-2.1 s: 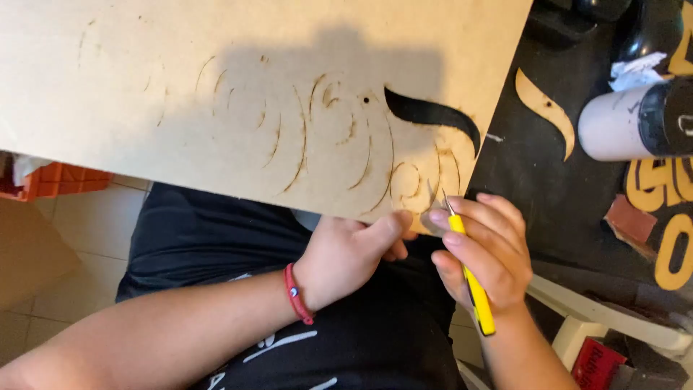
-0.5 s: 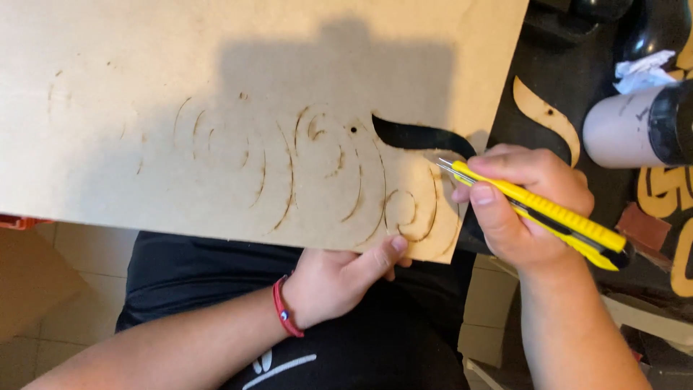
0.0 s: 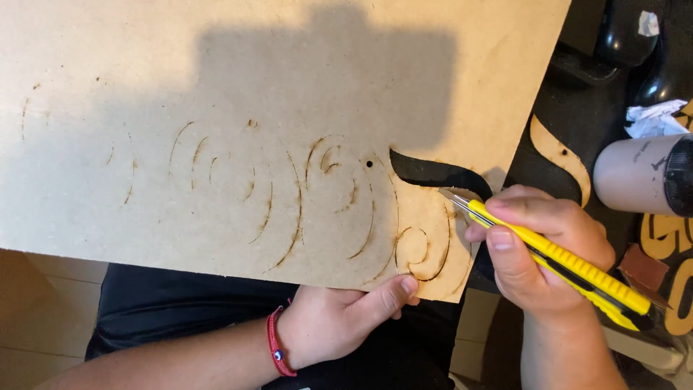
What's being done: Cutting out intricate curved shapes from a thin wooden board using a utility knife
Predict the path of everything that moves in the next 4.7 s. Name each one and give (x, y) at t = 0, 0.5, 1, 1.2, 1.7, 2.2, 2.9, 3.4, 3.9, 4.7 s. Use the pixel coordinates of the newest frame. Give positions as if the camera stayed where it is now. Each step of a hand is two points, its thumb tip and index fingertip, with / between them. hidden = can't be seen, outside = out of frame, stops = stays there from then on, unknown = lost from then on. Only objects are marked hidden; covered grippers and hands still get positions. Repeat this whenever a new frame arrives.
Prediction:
yellow utility knife: (556, 258) (552, 258) (552, 259) (551, 261) (544, 264) (532, 272) (533, 276) (539, 284) (539, 294) (522, 317)
large thin wooden board: (265, 92) (268, 99) (267, 103) (262, 107) (263, 110) (265, 113) (259, 121) (265, 122) (264, 122) (268, 129)
left hand: (411, 280)/(408, 308) (410, 282)/(406, 308) (408, 282)/(405, 308) (408, 283)/(403, 310) (406, 283)/(404, 309) (409, 282)/(394, 315) stops
right hand: (494, 232)/(494, 205) (496, 231)/(495, 208) (496, 235)/(496, 208) (494, 235)/(496, 209) (490, 236)/(494, 209) (482, 237)/(487, 218) (486, 236)/(489, 219) (493, 246)/(492, 225) (496, 251)/(495, 232) (489, 273)/(497, 254)

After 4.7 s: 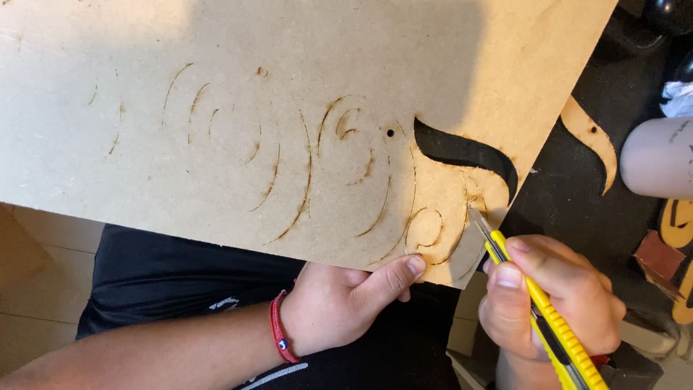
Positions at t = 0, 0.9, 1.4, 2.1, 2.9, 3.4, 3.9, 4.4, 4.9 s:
yellow utility knife: (542, 312) (510, 333) (476, 331) (528, 336) (617, 367) outside outside outside outside
large thin wooden board: (287, 74) (260, 69) (238, 80) (228, 84) (205, 15) outside stops
curled C-shaped wooden cutout: (469, 245) (469, 245) (475, 236) (474, 273) (519, 268) (640, 312) (628, 345) (635, 317) (676, 291)
left hand: (418, 264)/(399, 300) (421, 277)/(427, 299) (421, 270)/(420, 309) (421, 281)/(402, 332) (413, 273)/(398, 322) outside/(405, 383) outside/(666, 324) (692, 266)/(683, 273) outside
right hand: (511, 263)/(519, 244) (446, 296)/(487, 294) (454, 285)/(451, 297) (449, 308)/(509, 301) (544, 326)/(624, 315) outside (656, 361)/outside outside outside

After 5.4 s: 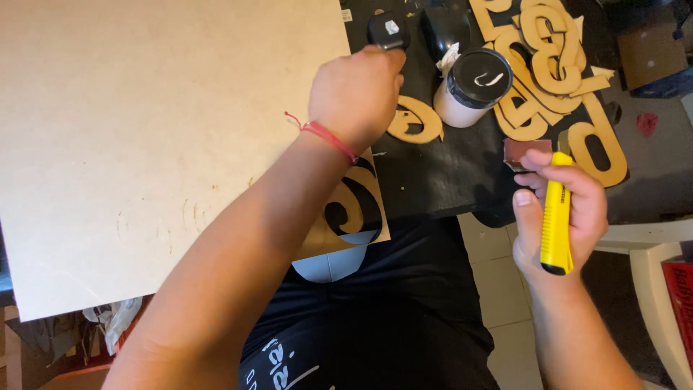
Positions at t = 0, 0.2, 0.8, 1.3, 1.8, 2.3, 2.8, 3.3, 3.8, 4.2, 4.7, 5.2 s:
yellow utility knife: (557, 209) (569, 226) (592, 271) (595, 280) (586, 300) (488, 317) (397, 216) (290, 124) (276, 117) (276, 121) stops
left hand: (394, 79)/(389, 81) (411, 147)/(402, 149) (450, 224)/(437, 212) outside (346, 346)/(365, 317) (273, 281)/(296, 270) (274, 326)/(264, 320) (255, 251)/(264, 212) (253, 246)/(265, 207) stops
right hand: (525, 194)/(547, 170) (538, 216)/(555, 189) (565, 256)/(548, 225) (555, 275)/(556, 246) (553, 274)/(537, 261) (449, 309)/(445, 259) (358, 213)/(355, 202) (273, 164)/(265, 146) stops

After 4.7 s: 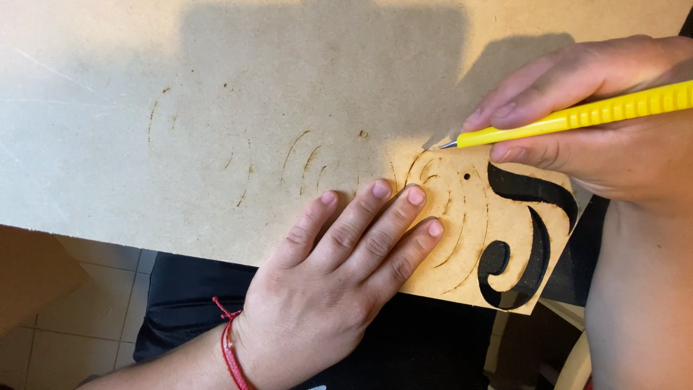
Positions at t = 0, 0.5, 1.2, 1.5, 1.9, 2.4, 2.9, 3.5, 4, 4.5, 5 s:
yellow utility knife: (579, 117) (575, 118) (579, 122) (586, 119) (591, 129) (593, 127) (596, 146) (604, 149) (595, 168) (597, 168) (596, 174)
right hand: (483, 160)/(499, 124) (484, 162)/(501, 123) (486, 158)/(499, 133) (489, 156)/(501, 124) (493, 157)/(508, 127) (492, 155)/(512, 125) (494, 163)/(518, 131) (500, 152)/(527, 132) (504, 169)/(513, 146) (509, 168)/(522, 147) (513, 164)/(529, 147)

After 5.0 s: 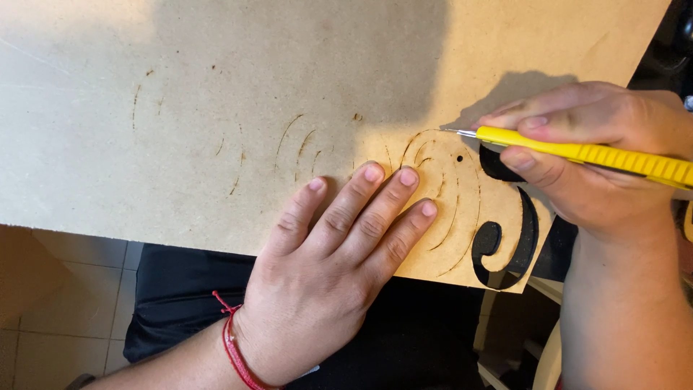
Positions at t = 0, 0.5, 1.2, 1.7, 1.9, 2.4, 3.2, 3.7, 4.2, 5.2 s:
yellow utility knife: (585, 154) (589, 158) (593, 183) (593, 189) (597, 193) (593, 200) (585, 226) (595, 246) (606, 227) (578, 254)
left hand: (384, 249)/(432, 204) (383, 248)/(433, 202) (383, 245)/(432, 200) (383, 248)/(432, 201) (386, 247)/(435, 199) (384, 244)/(431, 201) (382, 245)/(432, 202) (385, 242)/(435, 199) (387, 246)/(435, 204) (429, 280)/(437, 197)
right hand: (505, 147)/(520, 129) (514, 152)/(531, 122) (514, 164)/(535, 142) (522, 171)/(545, 149) (525, 169)/(544, 147) (522, 173)/(539, 152) (516, 197)/(541, 181) (523, 212)/(551, 193) (532, 185)/(542, 160) (519, 208)/(529, 190)

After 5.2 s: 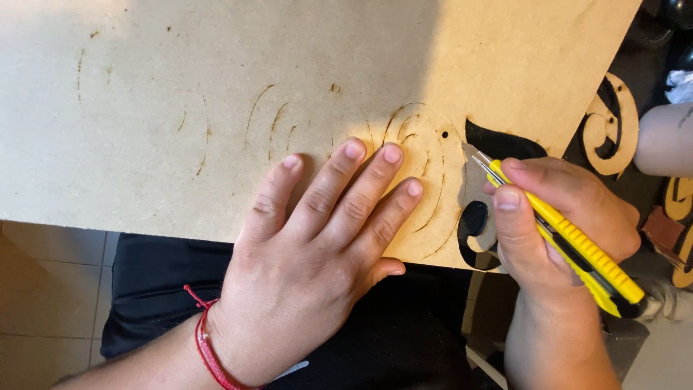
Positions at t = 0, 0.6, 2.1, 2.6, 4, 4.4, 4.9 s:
yellow utility knife: (563, 234) (555, 270) (588, 313) (551, 341) (468, 315) (459, 309) (466, 317)
large thin wooden board: (290, 69) (290, 69) (290, 69) (267, 73) (286, 99) (282, 98) (284, 105)
left hand: (412, 266)/(419, 179) (415, 264)/(420, 177) (335, 355)/(338, 319) (315, 247)/(326, 274) (335, 236)/(349, 262) (336, 233)/(349, 264) (333, 237)/(346, 270)
right hand: (504, 189)/(514, 170) (504, 218)/(520, 204) (556, 298)/(544, 264) (481, 300)/(472, 273) (396, 258)/(410, 238) (397, 256)/(409, 242) (397, 266)/(408, 251)

